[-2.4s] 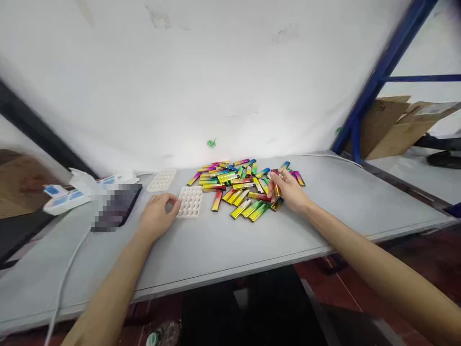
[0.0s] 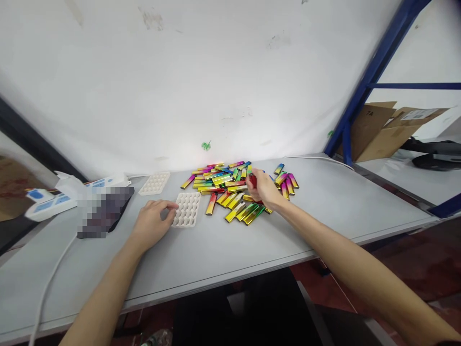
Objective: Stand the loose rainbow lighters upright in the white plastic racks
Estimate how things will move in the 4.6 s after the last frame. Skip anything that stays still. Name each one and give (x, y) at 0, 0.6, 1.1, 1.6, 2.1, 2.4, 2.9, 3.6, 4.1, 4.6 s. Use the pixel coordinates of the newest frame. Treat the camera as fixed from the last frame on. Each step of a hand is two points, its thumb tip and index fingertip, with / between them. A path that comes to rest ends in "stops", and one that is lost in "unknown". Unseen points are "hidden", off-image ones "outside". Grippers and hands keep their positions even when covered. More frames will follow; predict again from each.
white plastic rack: (186, 210) (201, 228) (207, 220) stops
red and gold lighter: (253, 183) (249, 179) (251, 181) (249, 183) (218, 192) (186, 202) stops
silver and gold lighter: (235, 211) (235, 211) (235, 211) (235, 211) (235, 211) (235, 211) (236, 212) (238, 212) (239, 186) (235, 176)
left hand: (175, 211)/(178, 208) (203, 242)/(202, 219) (209, 233)/(204, 210) (200, 234)/(195, 206) (195, 233)/(188, 205) (197, 234)/(191, 208) (198, 233)/(191, 207) stops
right hand: (250, 168)/(255, 186) (246, 168)/(250, 184) (248, 167)/(250, 184) (246, 171)/(250, 187) (215, 190)/(219, 193) (177, 201)/(194, 201) (182, 208)/(193, 206) (236, 221)/(229, 214) (235, 194)/(238, 189) (242, 176)/(246, 179)

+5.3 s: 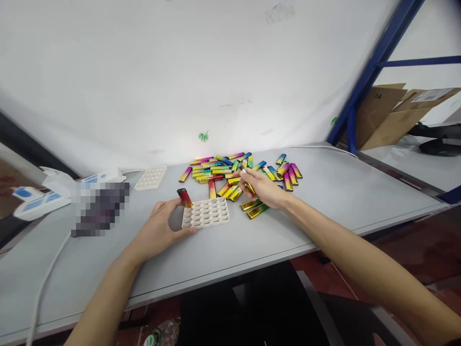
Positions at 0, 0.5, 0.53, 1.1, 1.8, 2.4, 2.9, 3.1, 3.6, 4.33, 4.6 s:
silver and gold lighter: (247, 181) (256, 174) (256, 174) (256, 174) (251, 179) (197, 193) (193, 198) stops
green and gold lighter: (251, 204) (251, 204) (251, 204) (251, 204) (251, 204) hidden hidden hidden (254, 205) (245, 166) (244, 174)
right hand: (238, 173)/(237, 178) (253, 157)/(256, 181) (253, 158)/(257, 181) (253, 161)/(258, 181) (250, 164)/(243, 179) (193, 192)/(201, 192) (192, 200)/(197, 198) (191, 202)/(196, 198) (260, 211)/(256, 211) (246, 162)/(247, 164) (243, 171)/(247, 173)

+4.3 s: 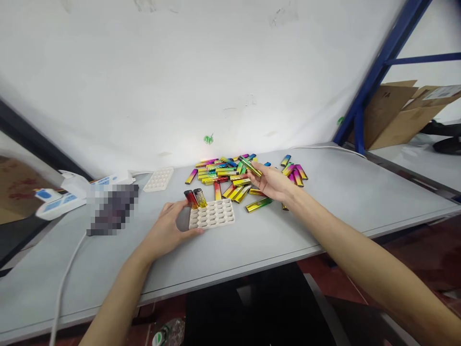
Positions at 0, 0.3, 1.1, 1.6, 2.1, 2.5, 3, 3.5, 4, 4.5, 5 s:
green and gold lighter: (250, 167) (248, 176) (260, 176) (263, 177) (261, 179) (245, 187) (211, 195) stops
green and gold lighter: (258, 204) (258, 204) (258, 204) (258, 204) (258, 204) (258, 204) (257, 205) (256, 205) (256, 206) (245, 189) (249, 186)
right hand: (251, 164)/(252, 166) (248, 172)/(252, 174) (257, 162)/(258, 182) (259, 164)/(264, 181) (258, 165)/(264, 183) (242, 175)/(241, 187) (207, 192)/(216, 193) (212, 199)/(214, 198) (254, 213)/(247, 206) (250, 182)/(248, 184) (252, 183)/(246, 178)

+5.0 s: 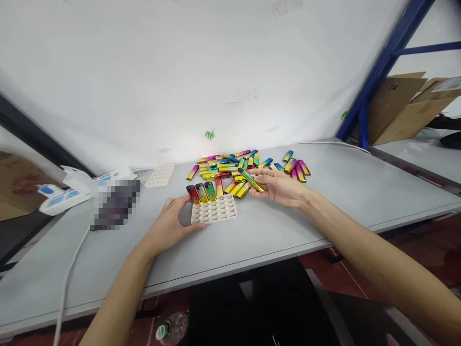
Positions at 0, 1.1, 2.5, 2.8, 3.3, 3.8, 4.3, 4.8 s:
green and gold lighter: (251, 181) (268, 175) (238, 184) (220, 188) stops
silver and gold lighter: (243, 189) (243, 189) (243, 189) (244, 190) (245, 192) (246, 193) (244, 193) (242, 175)
right hand: (254, 178)/(248, 174) (264, 163)/(271, 182) (236, 184)/(234, 181) (217, 185)/(226, 187) (223, 192)/(221, 188) (254, 191)/(246, 188) (253, 192)/(246, 188) (245, 171)/(243, 171)

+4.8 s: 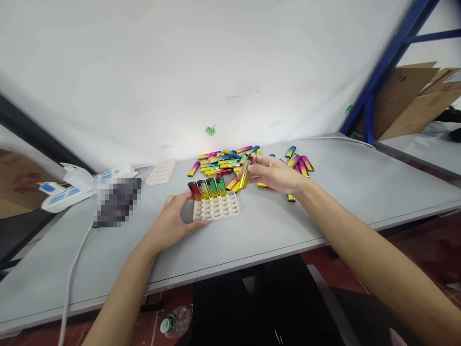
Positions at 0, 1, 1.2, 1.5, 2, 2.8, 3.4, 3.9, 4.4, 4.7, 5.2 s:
silver and gold lighter: (245, 171) (262, 164) (259, 167) (259, 166) (253, 172) (231, 183) stops
silver and gold lighter: (238, 185) (238, 185) (238, 185) (238, 185) (238, 185) (241, 184) (242, 184) (247, 166) (262, 165) stops
right hand: (248, 167)/(246, 167) (259, 150)/(265, 169) (255, 153)/(262, 171) (256, 151)/(262, 172) (250, 157)/(248, 172) (226, 186)/(229, 184) (245, 188)/(241, 185) (247, 168)/(247, 158) (252, 153)/(250, 158) (258, 145)/(262, 171) (257, 154)/(263, 171)

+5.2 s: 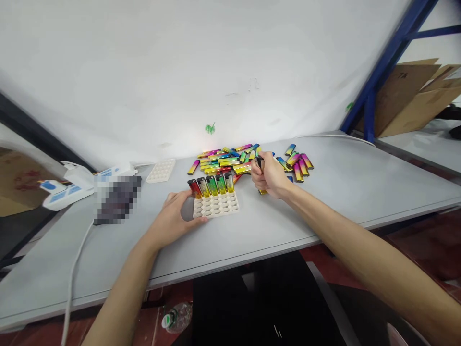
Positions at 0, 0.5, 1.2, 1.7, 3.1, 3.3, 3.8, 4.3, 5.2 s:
white plastic rack: (216, 203) (217, 203) (218, 204) (207, 209) (214, 206) stops
silver and gold lighter: (260, 164) (259, 165) (222, 185) (198, 195) (191, 195) stops
red and gold lighter: (272, 187) (272, 187) (272, 187) (272, 187) (246, 167) (247, 170) (254, 167) (258, 165) (260, 164)
left hand: (207, 217)/(197, 192) (207, 217)/(196, 193) (209, 220)/(198, 196) (210, 221)/(198, 201) (205, 221)/(192, 200) stops
right hand: (256, 151)/(262, 169) (254, 153)/(261, 170) (215, 183)/(215, 176) (197, 198)/(194, 192) (242, 167)/(244, 156) (245, 164)/(242, 166) (244, 156)/(249, 162) (255, 145)/(260, 170) (256, 150)/(262, 169)

